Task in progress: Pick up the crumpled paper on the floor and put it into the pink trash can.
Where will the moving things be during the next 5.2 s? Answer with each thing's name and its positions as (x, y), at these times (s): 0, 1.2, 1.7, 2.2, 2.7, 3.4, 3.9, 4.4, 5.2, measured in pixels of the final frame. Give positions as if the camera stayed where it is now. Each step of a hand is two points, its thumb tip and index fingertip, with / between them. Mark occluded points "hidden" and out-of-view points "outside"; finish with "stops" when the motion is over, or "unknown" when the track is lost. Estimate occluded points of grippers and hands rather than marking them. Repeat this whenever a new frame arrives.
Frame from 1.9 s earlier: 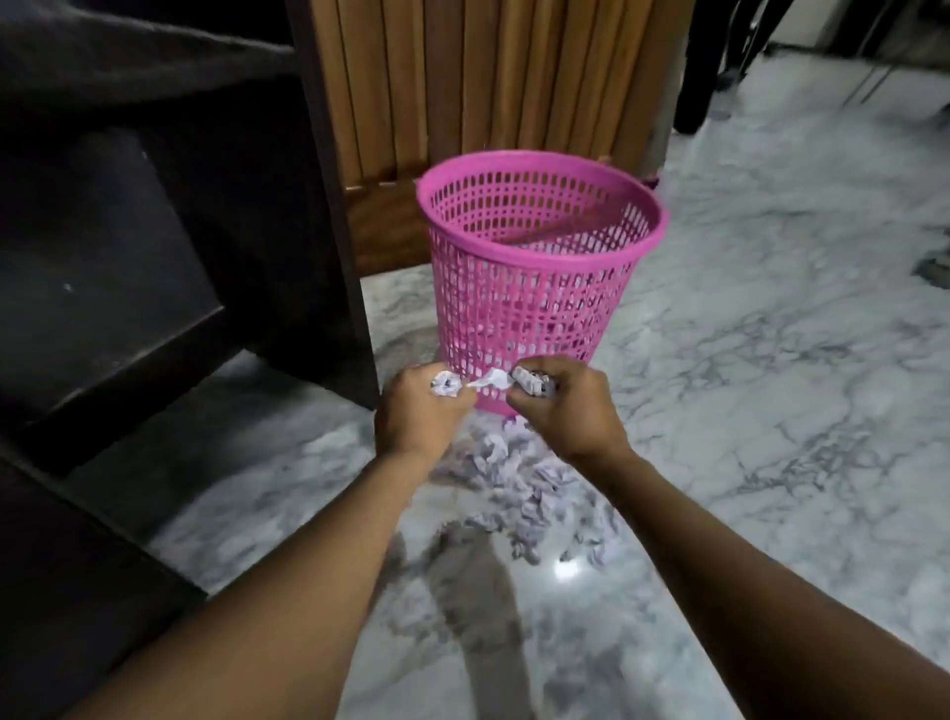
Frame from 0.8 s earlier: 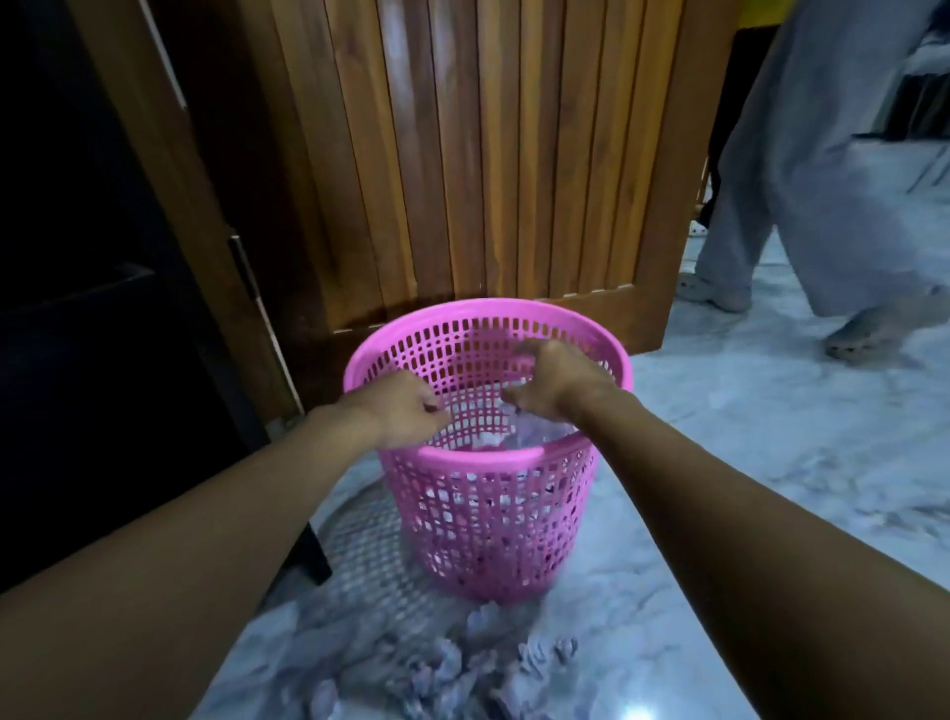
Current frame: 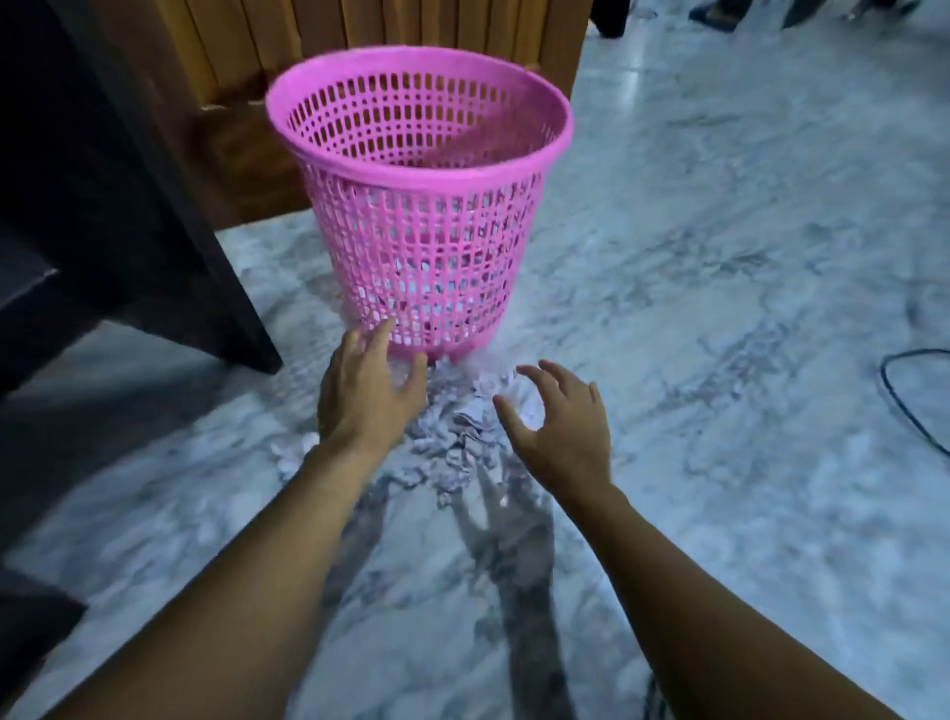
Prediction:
large bunch of crumpled paper: (457, 428) (423, 434) (410, 451) (402, 453) (407, 454) (418, 501) (416, 504) (404, 498) (419, 387)
left hand: (420, 352)/(393, 319) (414, 493)/(371, 417) (396, 466)/(388, 441) (377, 463)/(382, 426) (400, 466)/(393, 444) (398, 478)/(404, 459) (406, 484)/(400, 474) (387, 484)/(378, 490) (350, 352)/(348, 355)
right hand: (500, 397)/(518, 375) (430, 492)/(441, 400) (406, 477)/(413, 428) (407, 463)/(399, 437) (417, 455)/(413, 449) (444, 538)/(432, 515) (399, 556)/(423, 508) (415, 518)/(412, 493) (499, 359)/(505, 354)

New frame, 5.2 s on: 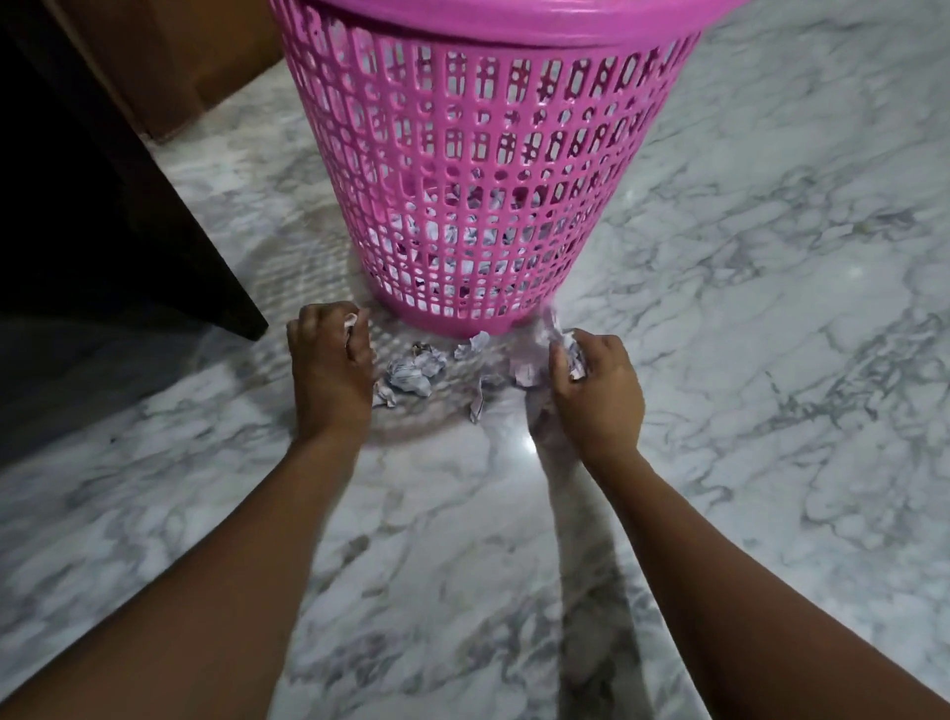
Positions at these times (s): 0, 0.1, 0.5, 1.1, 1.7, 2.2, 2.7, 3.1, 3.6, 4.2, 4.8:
large bunch of crumpled paper: (445, 368) (455, 369) (465, 384) (461, 391) (460, 392) (460, 392) (457, 404) (459, 409) outside hidden hidden
left hand: (355, 320)/(353, 322) (356, 327)/(358, 329) (440, 402)/(428, 344) (461, 438)/(441, 344) (457, 429)/(443, 362) (460, 428)/(447, 367) (459, 398)/(446, 390) (455, 398)/(445, 403) outside outside (433, 54)/(434, 47)
right hand: (559, 343)/(566, 335) (543, 361)/(548, 345) (485, 412)/(504, 337) (457, 438)/(463, 346) (450, 430)/(458, 342) (450, 434)/(460, 343) (452, 429)/(450, 396) (451, 422)/(449, 414) outside outside (524, 111)/(532, 53)

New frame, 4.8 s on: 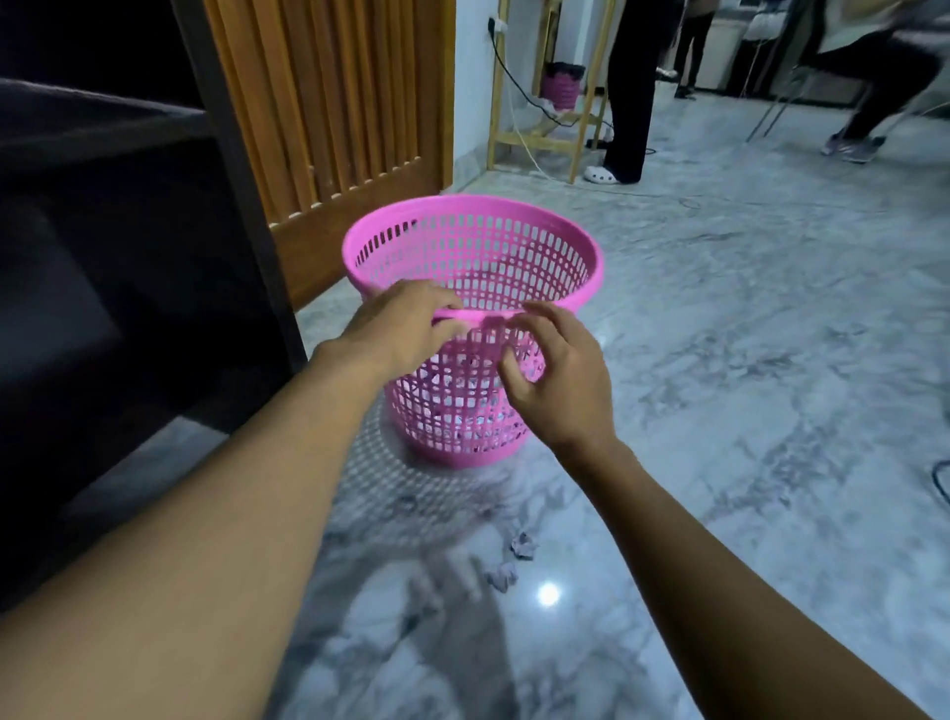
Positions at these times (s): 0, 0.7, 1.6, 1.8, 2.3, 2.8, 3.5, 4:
pink plastic trash can: (471, 324) (471, 324) (471, 324) (471, 324) (471, 324) (471, 324) (435, 421) (306, 510)
crumpled paper scraps: (514, 558) (519, 550) (518, 574) (524, 579) (544, 385) hidden hidden hidden
left hand: (469, 325)/(467, 318) (477, 331)/(474, 316) (479, 332)/(476, 322) (479, 331)/(477, 322) (472, 348)/(461, 332) (409, 286)/(397, 276) (291, 398)/(278, 383) (89, 615)/(52, 594)
right hand: (509, 349)/(510, 325) (512, 550)/(518, 534) (501, 573)/(508, 572) (509, 572)/(517, 573) (521, 370)/(512, 373) (511, 282)/(518, 285) (582, 322)/(576, 310) (437, 321)/(434, 327)

